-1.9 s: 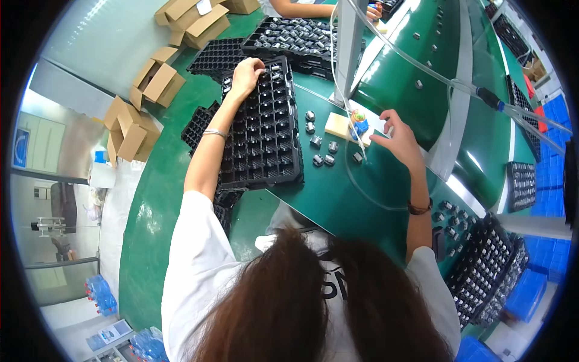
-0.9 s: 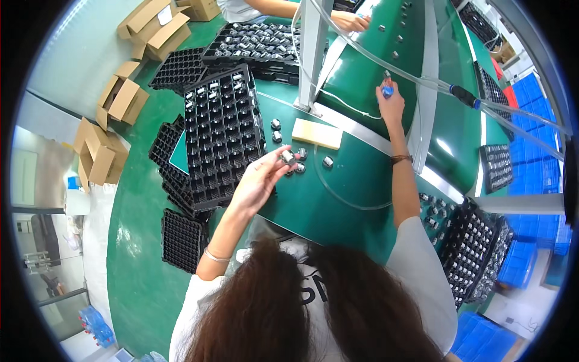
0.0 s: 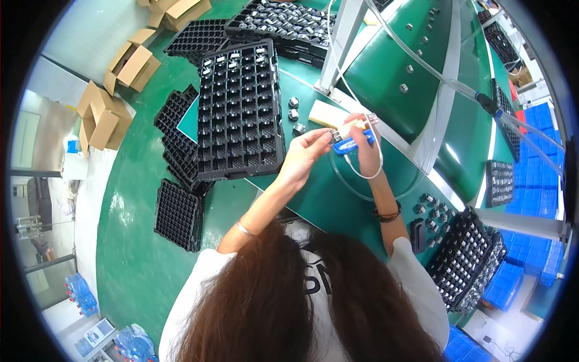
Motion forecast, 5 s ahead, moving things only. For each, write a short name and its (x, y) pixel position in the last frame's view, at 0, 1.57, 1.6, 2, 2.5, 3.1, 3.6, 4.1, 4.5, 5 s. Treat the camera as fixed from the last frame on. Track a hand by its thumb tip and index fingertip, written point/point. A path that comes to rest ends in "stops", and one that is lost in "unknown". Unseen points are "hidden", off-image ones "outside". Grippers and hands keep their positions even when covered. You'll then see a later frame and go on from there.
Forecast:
blue and clear handheld tool with cable: (355, 136) (343, 111) (343, 111) (346, 112) (409, 89) (379, 110) (352, 134) (352, 111) (352, 112) (344, 110)
small black and silver component: (336, 136) hidden hidden hidden hidden (410, 82) stops
small black and silver component: hidden (258, 52) (260, 52) (278, 76) (320, 125) (329, 128) (333, 134) hidden hidden hidden
left hand: (328, 135)/(333, 132) (262, 54)/(260, 51) (261, 54)/(258, 50) (268, 70)/(275, 72) (306, 122)/(317, 119) (322, 127)/(327, 123) (328, 136)/(330, 131) (269, 85)/(275, 77) (261, 49)/(259, 42) (255, 33)/(253, 34)
right hand: (354, 129)/(350, 121) (353, 136)/(373, 115) (356, 139)/(375, 118) (335, 122)/(353, 104) (400, 83)/(407, 82) (380, 102)/(378, 98) (348, 130)/(347, 122) (340, 111)/(349, 107) (338, 124)/(358, 104) (355, 141)/(371, 121)

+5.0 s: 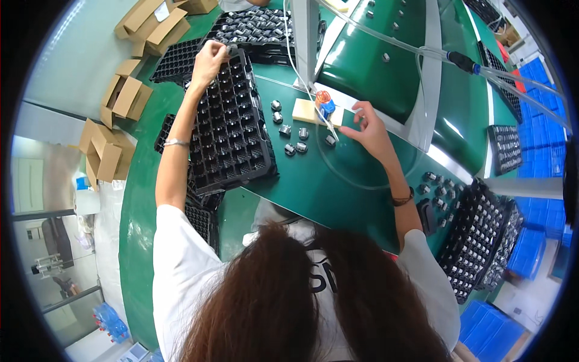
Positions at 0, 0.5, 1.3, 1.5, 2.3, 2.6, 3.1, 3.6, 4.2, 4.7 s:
blue and clear handheld tool with cable: (325, 103) (330, 100) (376, 83) (343, 119) (338, 115) (348, 122) (365, 143) (370, 146) stops
small black and silver component: (225, 52) (281, 132) (321, 126) (321, 126) (320, 121) (322, 127) (322, 142) (327, 148) (334, 156) (328, 154)
left hand: (226, 48)/(225, 49) (273, 130)/(282, 119) (312, 130)/(315, 121) (315, 130)/(318, 121) (312, 124)/(317, 117) (312, 130)/(318, 121) (298, 143)/(324, 134) (306, 150)/(326, 136) (322, 162)/(331, 140) (320, 162)/(325, 138)
right hand: (342, 132)/(354, 109) (320, 102)/(330, 91) (365, 81)/(363, 77) (340, 112)/(334, 107) (332, 112)/(327, 107) (344, 120)/(336, 109) (371, 154)/(350, 118) (373, 153)/(357, 118) (367, 150)/(353, 123) (367, 153)/(359, 126)

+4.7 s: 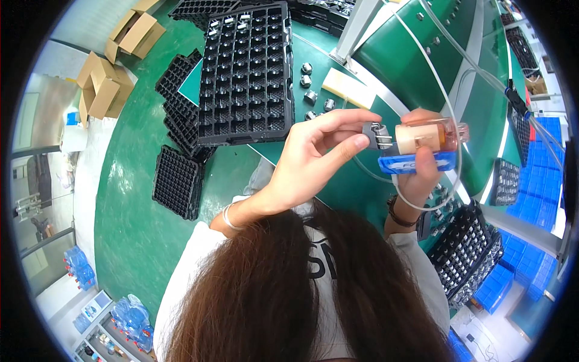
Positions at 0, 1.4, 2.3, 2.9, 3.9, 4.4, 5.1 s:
blue and clear handheld tool with cable: (422, 145) (421, 150) (422, 149) (418, 138) (395, 115) (367, 84) (363, 83)
small black and silver component: (377, 136) (380, 145) (383, 146) (384, 138) (364, 117) hidden hidden
left hand: (368, 142)/(375, 118) (370, 153)/(376, 127) (371, 155)/(377, 127) (375, 150)/(376, 120) (350, 113)/(356, 98) (221, 89)/(237, 80) (226, 28)/(228, 19)
right hand: (421, 149)/(413, 118) (419, 160)/(418, 122) (419, 155)/(412, 120) (415, 141)/(405, 112) (390, 111)/(385, 96) (353, 84)/(363, 80) (376, 102)/(395, 81)

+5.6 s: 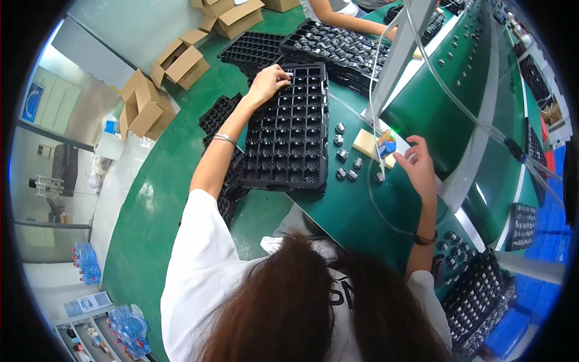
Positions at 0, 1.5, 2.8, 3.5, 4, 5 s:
blue and clear handheld tool with cable: (386, 143) (453, 120) (393, 159) (387, 144) stops
small black and silver component: hidden (339, 152) (374, 156) hidden hidden hidden
small black and silver component: hidden hidden hidden hidden (283, 66) (347, 194)
left hand: (288, 83)/(287, 78) (330, 155)/(336, 143) (356, 164)/(354, 147) (286, 72)/(287, 67) (282, 60)/(281, 61) (342, 191)/(351, 183)
right hand: (396, 156)/(408, 140) (444, 115)/(453, 115) (387, 154)/(385, 149) (382, 161)/(402, 147) (386, 161)/(403, 146) (376, 146)/(385, 138)

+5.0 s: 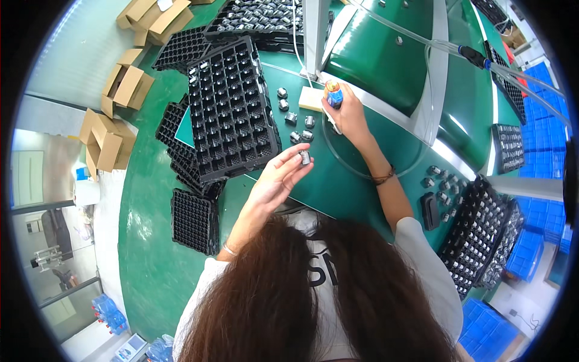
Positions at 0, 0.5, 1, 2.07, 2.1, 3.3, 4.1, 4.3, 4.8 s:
blue and clear handheld tool with cable: (334, 94) (334, 99) (334, 99) (340, 95) (337, 94) (345, 108) (333, 123) (338, 104) (335, 96)
small black and silver component: (305, 157) (309, 166) hidden (280, 132) (286, 138) (313, 124) (322, 126) hidden hidden
left hand: (298, 156)/(307, 145) (299, 165)/(306, 158) (198, 313)/(132, 181) (262, 124)/(262, 104) (269, 130)/(274, 115) (303, 127)/(306, 118) (309, 132)/(310, 121) (282, 116)/(278, 100) (205, 65)/(203, 60)
right hand: (325, 100)/(332, 89) (347, 104)/(358, 81) (406, 344)/outside (325, 103)/(341, 88) (324, 99)/(338, 87) (348, 99)/(341, 94) (327, 119)/(320, 112) (330, 102)/(329, 101) (321, 107)/(339, 88)

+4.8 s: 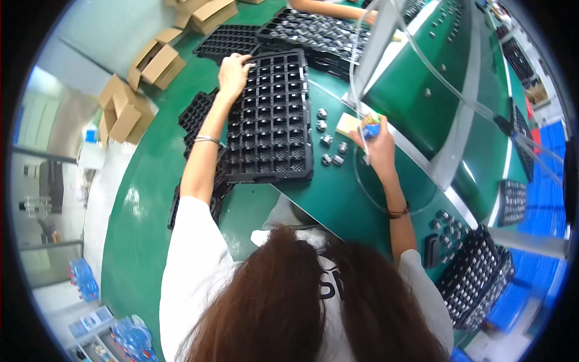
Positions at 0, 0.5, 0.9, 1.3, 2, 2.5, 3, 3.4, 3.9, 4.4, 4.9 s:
blue and clear handheld tool with cable: (370, 127) (370, 125) (399, 110) (422, 101) (374, 149) (376, 133) (370, 124) (365, 122) (404, 109) (430, 106) (373, 148)
small black and silver component: hidden (260, 55) (307, 130) (336, 152) (354, 149) hidden hidden hidden hidden hidden (421, 103)
small black and silver component: hidden hidden hidden hidden (237, 76) (237, 76) (236, 71) (235, 68) (312, 143) (348, 146) (356, 146)
left hand: (251, 64)/(250, 59) (251, 52)/(249, 54) (291, 121)/(304, 122) (329, 151)/(337, 142) (349, 151)/(352, 142) (319, 130)/(318, 115) (237, 74)/(235, 71) (231, 62)/(233, 64) (299, 137)/(307, 131) (338, 148)/(345, 140) (350, 147)/(352, 141)
right hand: (355, 134)/(375, 120) (367, 145)/(385, 128) (389, 107)/(398, 104) (419, 98)/(425, 98) (370, 144)/(365, 136) (368, 130)/(368, 129) (356, 132)/(375, 119) (373, 152)/(388, 139) (395, 104)/(404, 103) (423, 99)/(430, 99) (377, 138)/(366, 136)

